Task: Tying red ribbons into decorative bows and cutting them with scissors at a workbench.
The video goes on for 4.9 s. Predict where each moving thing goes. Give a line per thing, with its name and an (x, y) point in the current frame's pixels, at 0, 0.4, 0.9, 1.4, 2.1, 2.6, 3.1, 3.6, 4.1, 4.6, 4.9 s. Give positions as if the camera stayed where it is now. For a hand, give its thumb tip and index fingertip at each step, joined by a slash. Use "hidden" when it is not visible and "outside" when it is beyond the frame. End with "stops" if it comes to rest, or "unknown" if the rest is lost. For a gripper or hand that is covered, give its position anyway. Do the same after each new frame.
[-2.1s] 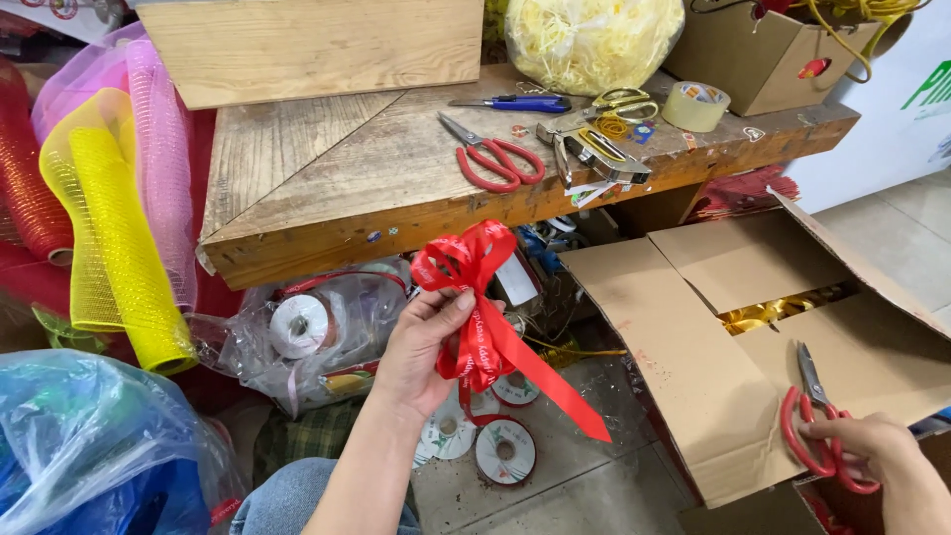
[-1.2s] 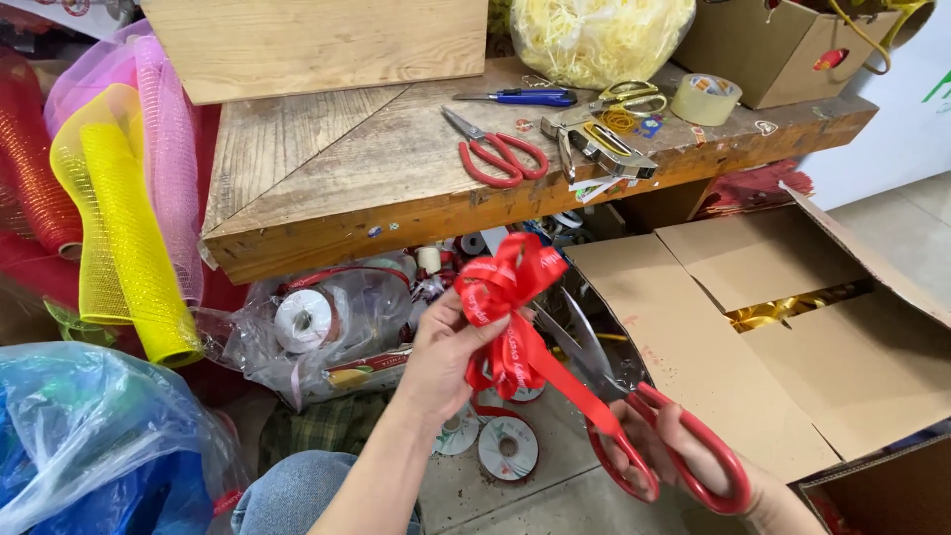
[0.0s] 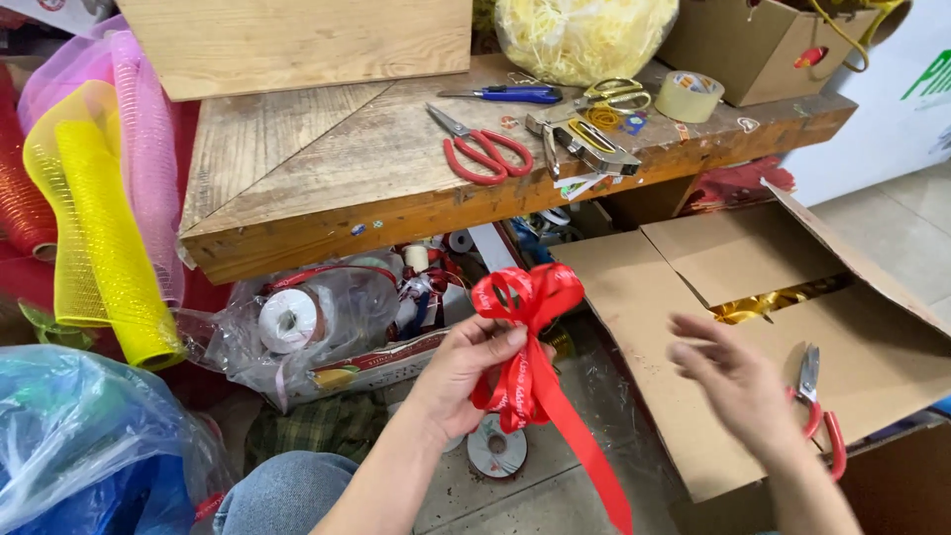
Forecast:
red ribbon bow: (526, 334) (563, 369) (558, 364) (564, 362) (550, 354) (571, 371) (567, 367) (561, 363) (568, 369) (578, 393) (588, 392)
gold twist tie: hidden hidden (570, 386) (584, 365) (572, 358) (575, 360) (577, 361) (578, 353) (602, 352) (620, 343) (618, 348)
left hand: (523, 337)/(529, 321) (558, 374)/(559, 360) (545, 368)/(540, 359) (562, 364)/(546, 350) (547, 350)/(537, 343) (544, 380)/(548, 361) (559, 359)/(566, 350) (554, 348)/(556, 338) (563, 356)/(567, 345) (579, 378)/(585, 357) (589, 386)/(593, 369)
right hand: (677, 356)/(674, 324) (622, 371)/(618, 363) (596, 397)/(606, 419) (595, 373)/(601, 383) (588, 383)/(587, 365) (563, 381)/(549, 376) (597, 363)/(582, 358) (587, 373)/(584, 349) (586, 378)/(579, 370) (601, 368)/(594, 370) (608, 359)/(602, 361)

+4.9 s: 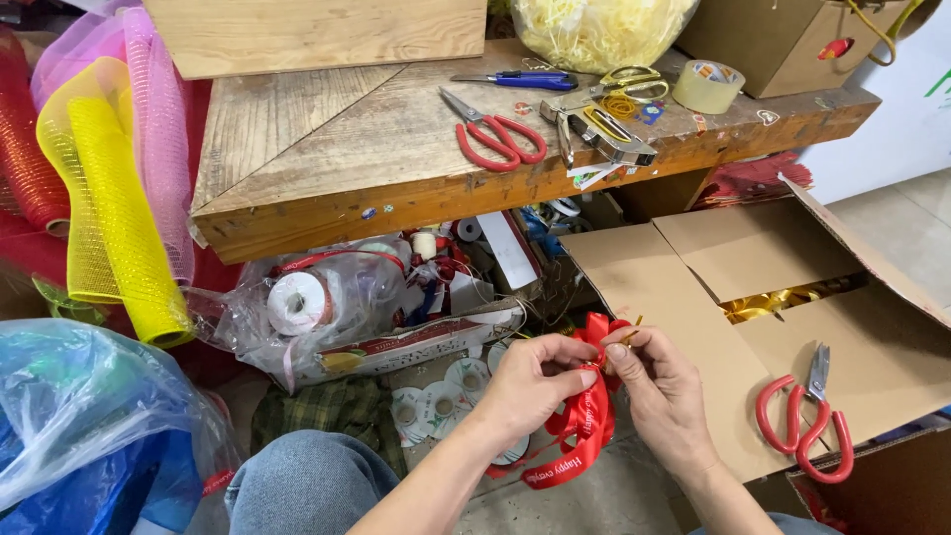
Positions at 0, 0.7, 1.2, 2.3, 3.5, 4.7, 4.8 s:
red ribbon bow: (593, 380) (598, 336) (594, 350) (592, 345) (575, 380) (543, 347) (544, 337)
gold twist tie: (624, 337) (583, 352) (590, 357) (588, 362) hidden hidden hidden
left hand: (594, 374)/(599, 358) (573, 360)/(575, 364) (574, 370)/(574, 369) (575, 367)/(569, 366) (565, 387)/(563, 383) (534, 344)/(526, 333) (532, 346)/(532, 340)
right hand: (614, 349)/(608, 351) (617, 354)/(609, 352) (600, 366)/(598, 364) (619, 351)/(615, 355) (766, 325)/(762, 325) (557, 393)/(564, 348) (563, 375)/(563, 360)

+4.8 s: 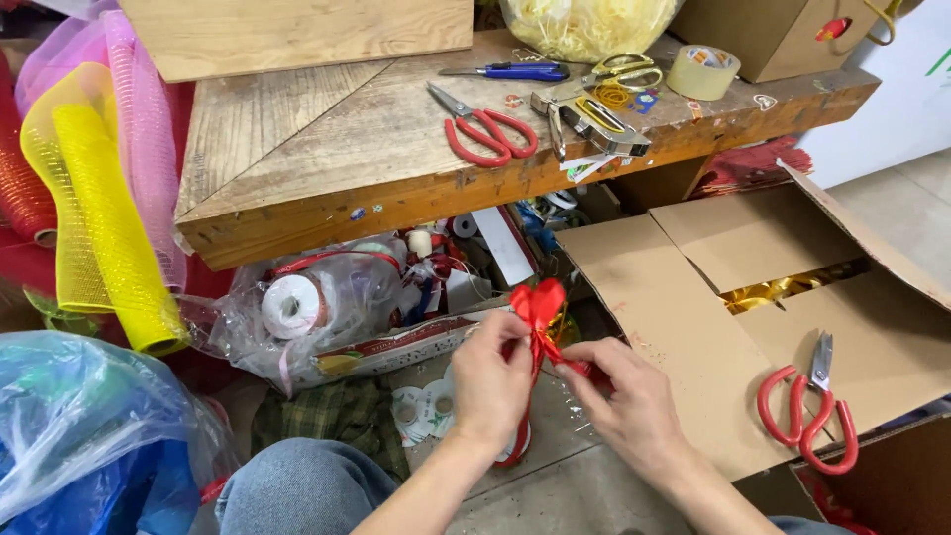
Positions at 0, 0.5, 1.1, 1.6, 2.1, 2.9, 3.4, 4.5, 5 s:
red ribbon bow: (541, 334) (582, 352) (581, 369) (582, 378) (564, 374) (580, 361) (580, 363) (569, 360) (569, 360)
left hand: (529, 344)/(529, 338) (564, 336)/(552, 309) (566, 347)/(549, 340) (554, 362)/(551, 333) (548, 336)/(543, 316) (576, 372)/(578, 350) (595, 377)/(582, 355) (571, 358)/(559, 339) (583, 368)/(567, 338)
right hand: (561, 373)/(561, 358) (632, 332)/(628, 329) (629, 329)/(624, 321) (597, 349)/(628, 329) (582, 381)/(573, 344) (612, 353)/(612, 342) (603, 354)/(597, 347) (601, 346)/(590, 313) (601, 371)/(585, 311)

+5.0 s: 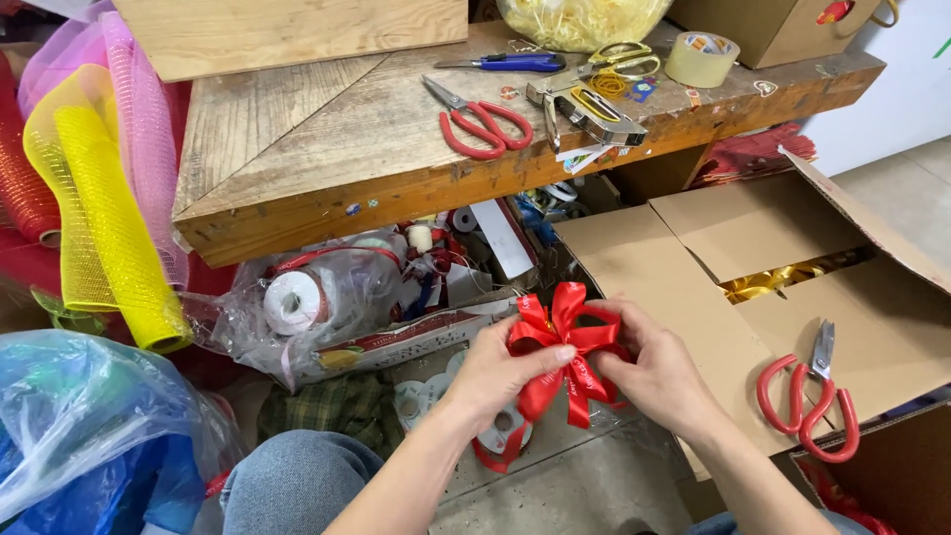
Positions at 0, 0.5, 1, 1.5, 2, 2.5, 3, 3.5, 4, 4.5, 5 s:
red ribbon bow: (565, 352) (571, 360) (567, 349) (570, 341) (574, 347) (569, 355) (569, 353) (568, 348) (624, 315) (516, 344) (481, 296)
left hand: (578, 360)/(563, 329) (572, 366)/(563, 355) (556, 359)/(551, 360) (566, 349)/(557, 336) (568, 371)/(563, 346) (560, 318)/(558, 320) (564, 338)/(562, 324) (555, 362)/(546, 305) (551, 368)/(553, 324) (511, 332)/(524, 299) (487, 319)/(480, 252)
right hand: (597, 362)/(581, 303) (576, 348)/(576, 340) (576, 343)/(568, 343) (574, 364)/(570, 329) (587, 364)/(579, 339) (566, 338)/(563, 325) (567, 342)/(564, 331) (605, 315)/(598, 332) (653, 297)/(646, 293) (797, 370)/(803, 394) (805, 384)/(810, 384)

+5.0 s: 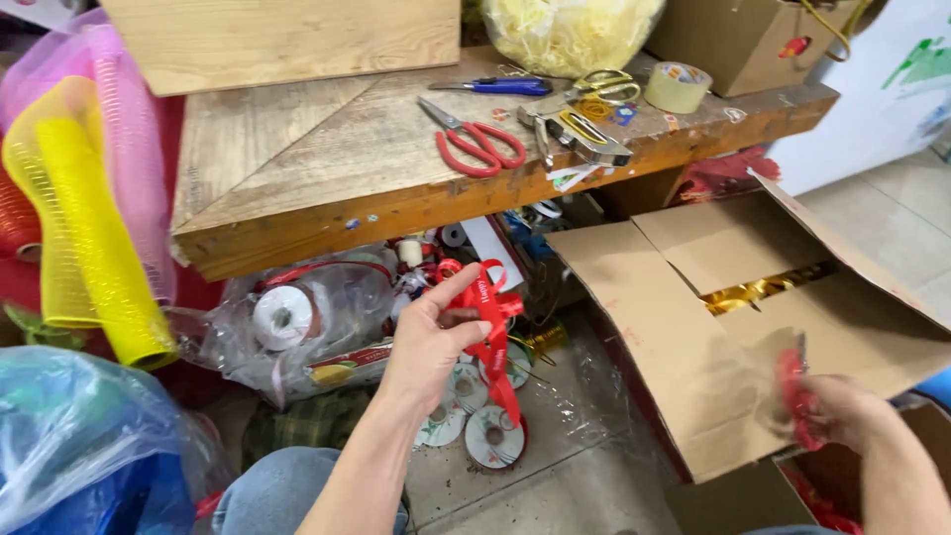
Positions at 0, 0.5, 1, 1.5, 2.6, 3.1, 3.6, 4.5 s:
red ribbon bow: (484, 308) (477, 282) (497, 297) (495, 295) (471, 281) (482, 283) (470, 282) (530, 358)
large red-handled scissors: (798, 392) (647, 360) (575, 399) (579, 401) (568, 389) (569, 387) (567, 387) (773, 379)
left hand: (492, 330)/(482, 266) (497, 338)/(495, 256) (513, 354)/(512, 267) (511, 352)/(510, 268) (520, 337)/(481, 252) (533, 342)/(490, 258) (527, 340)/(485, 255) (496, 294)/(519, 319)
right hand: (783, 390)/(787, 390) (648, 360)/(609, 340) (584, 410)/(548, 393) (576, 405)/(556, 415) (597, 377)/(524, 373) (591, 373)/(567, 448) (585, 375)/(520, 380) (725, 338)/(749, 345)

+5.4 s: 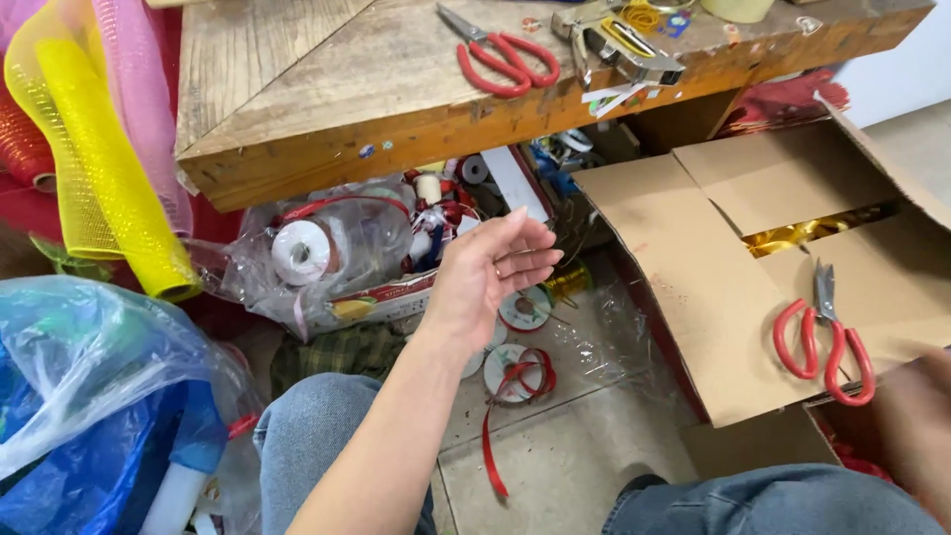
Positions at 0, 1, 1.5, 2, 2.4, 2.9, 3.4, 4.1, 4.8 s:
red printed ribbon strip: (505, 409) (492, 263) (621, 268) (690, 261) (662, 301) (616, 264) (614, 268) (580, 261) (600, 279)
gold twist tie: hidden hidden hidden hidden hidden hidden (818, 256) (728, 267) (601, 282)
left hand: (521, 213)/(543, 231) (486, 201)/(496, 209) (605, 277)/(609, 260) (599, 290)/(601, 290) (601, 308)/(606, 276) (574, 282)/(573, 283) (564, 270)/(572, 271) (565, 264)/(564, 270) (582, 275)/(582, 277)
right hand: (848, 389)/(814, 333) (538, 260)/(537, 245) (631, 262)/(620, 233) (656, 245)/(658, 224) (647, 269)/(638, 259) (842, 233)/(844, 221) (795, 297)/(798, 295) (767, 228)/(775, 226) (627, 291)/(619, 284)

